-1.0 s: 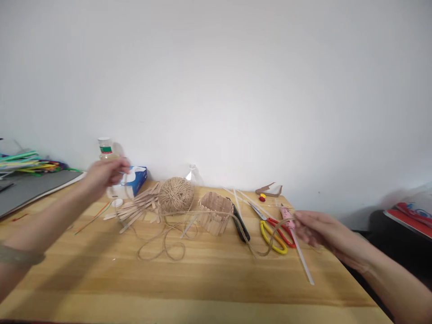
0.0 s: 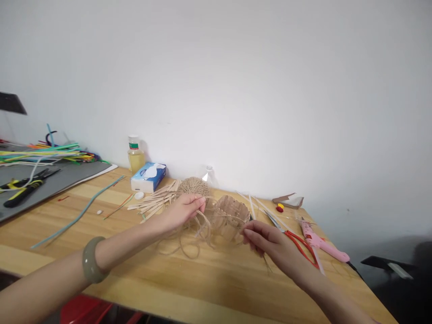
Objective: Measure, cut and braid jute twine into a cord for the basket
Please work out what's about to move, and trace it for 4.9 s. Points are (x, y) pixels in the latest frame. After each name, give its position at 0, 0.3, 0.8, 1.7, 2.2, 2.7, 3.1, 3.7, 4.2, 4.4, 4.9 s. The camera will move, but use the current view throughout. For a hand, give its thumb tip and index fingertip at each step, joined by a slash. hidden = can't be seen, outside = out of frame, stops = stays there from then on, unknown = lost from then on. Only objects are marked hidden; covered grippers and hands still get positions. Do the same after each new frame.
length of jute twine: (223, 216) (222, 211) (221, 208) (226, 207) (246, 241) (203, 229) (222, 224) (222, 223) (226, 216) stops
left hand: (208, 199)/(201, 213) (213, 208)/(213, 219) (213, 205)/(213, 221) (175, 180)/(176, 181) (146, 172)/(145, 173) (189, 197)/(192, 203) (221, 221)/(218, 232) (221, 218)/(214, 234) (222, 212)/(221, 224) (224, 211)/(222, 224) (224, 212)/(225, 224)
right hand: (241, 231)/(241, 240) (231, 208)/(230, 217) (229, 211)/(233, 225) (274, 235)/(282, 251) unknown

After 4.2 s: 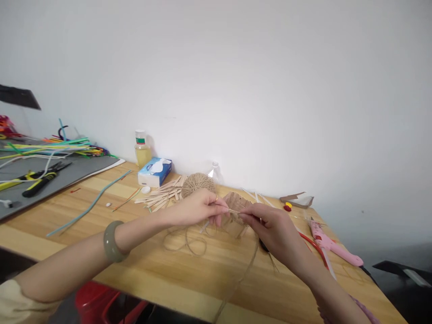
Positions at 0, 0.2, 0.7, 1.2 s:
right hand: (241, 214)/(238, 222) (239, 213)/(234, 217) stops

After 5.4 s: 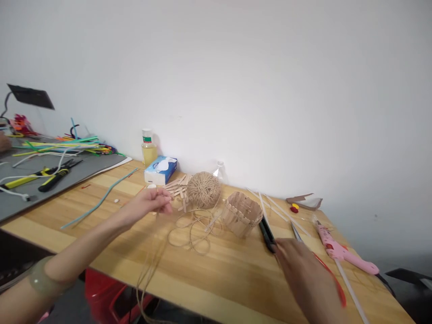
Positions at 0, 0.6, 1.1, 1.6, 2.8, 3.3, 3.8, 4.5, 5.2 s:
length of jute twine: (159, 236) (185, 218) (199, 201) (198, 202) (179, 173) (202, 200) (215, 223) (221, 204) (181, 166)
red and yellow scissors: (304, 249) (310, 269) stops
left hand: (173, 198)/(172, 200) (185, 206)/(187, 209) (195, 196)/(201, 197) (198, 196)/(200, 197) (107, 118)/(106, 111) (71, 129)/(66, 124) (184, 185)/(190, 177) (219, 200)/(209, 211) (119, 123)/(121, 127)
right hand: (266, 250)/(257, 247) (206, 223)/(204, 227) (209, 213)/(210, 219) (203, 217)/(205, 223) (242, 224)/(231, 230) (257, 220)/(265, 234) (240, 216)/(247, 231) (227, 209)/(232, 224) (233, 203)/(238, 216)

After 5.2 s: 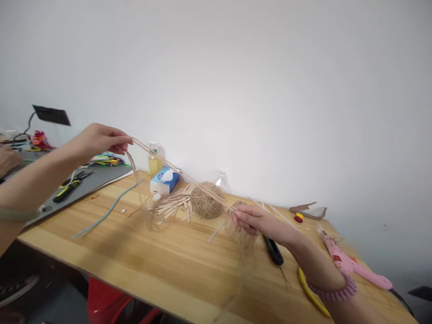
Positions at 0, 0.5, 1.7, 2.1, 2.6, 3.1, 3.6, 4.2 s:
length of jute twine: (186, 177) (215, 213) (215, 194) (214, 196) (217, 210) (224, 227) (234, 219) (237, 216)
right hand: (234, 212)/(240, 226) (229, 214)/(232, 227) (232, 223)/(230, 231) (221, 224)/(212, 208) (221, 226)/(217, 242) (228, 232)/(225, 241) (237, 224)/(234, 224) (239, 218)/(235, 208)

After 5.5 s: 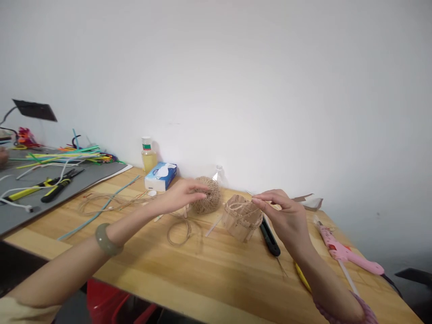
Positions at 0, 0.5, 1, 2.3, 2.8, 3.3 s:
length of jute twine: (240, 205) (241, 206) (248, 202) (296, 155) (295, 141) (258, 146)
left hand: (207, 199)/(213, 193) (242, 212)/(244, 212) (244, 212)/(240, 208) (210, 149)/(213, 147) (206, 135)/(207, 135) (251, 123)/(249, 123)
right hand: (254, 200)/(253, 201) (243, 205)/(241, 206) (255, 199)/(254, 202) unknown

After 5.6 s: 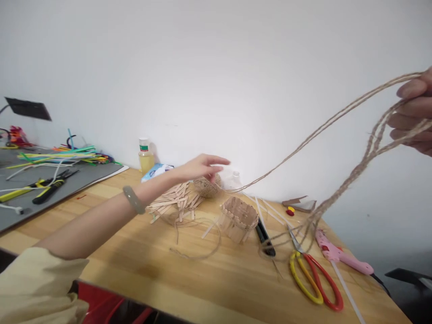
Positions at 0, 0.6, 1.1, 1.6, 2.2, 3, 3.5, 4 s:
length of jute twine: hidden (282, 159) (200, 237) (204, 223) (195, 246) (178, 220) (195, 189) (195, 188)
left hand: (222, 169)/(229, 164) (189, 169)/(193, 168) (191, 204)/(199, 210) (206, 259)/(212, 260) (191, 253)/(208, 251) (195, 207)/(197, 206) (197, 190)/(196, 193) (203, 184)/(203, 184)

